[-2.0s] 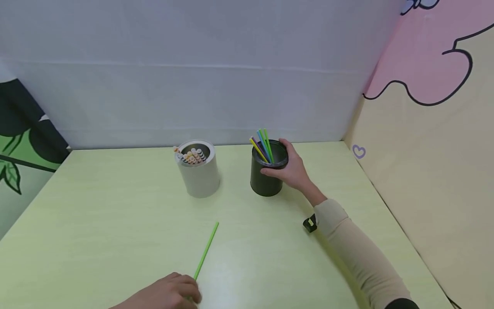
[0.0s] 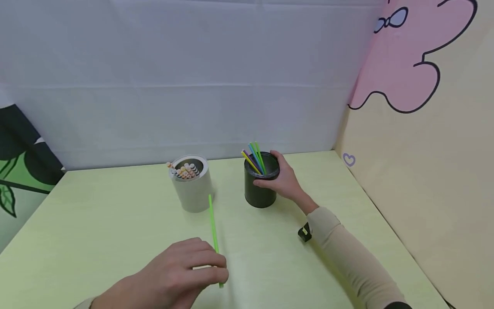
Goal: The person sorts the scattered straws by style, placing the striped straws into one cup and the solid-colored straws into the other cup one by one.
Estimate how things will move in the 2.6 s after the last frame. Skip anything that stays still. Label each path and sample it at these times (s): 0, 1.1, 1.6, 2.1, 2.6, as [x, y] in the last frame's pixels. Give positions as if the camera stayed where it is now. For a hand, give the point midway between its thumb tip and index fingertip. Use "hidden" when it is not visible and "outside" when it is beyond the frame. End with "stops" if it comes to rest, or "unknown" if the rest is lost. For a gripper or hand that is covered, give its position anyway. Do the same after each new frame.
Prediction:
green straw: [215, 239] [238, 158] [245, 150] [250, 156] [253, 163]
left hand: [213, 276] [225, 157] [229, 134] [235, 140] [239, 147]

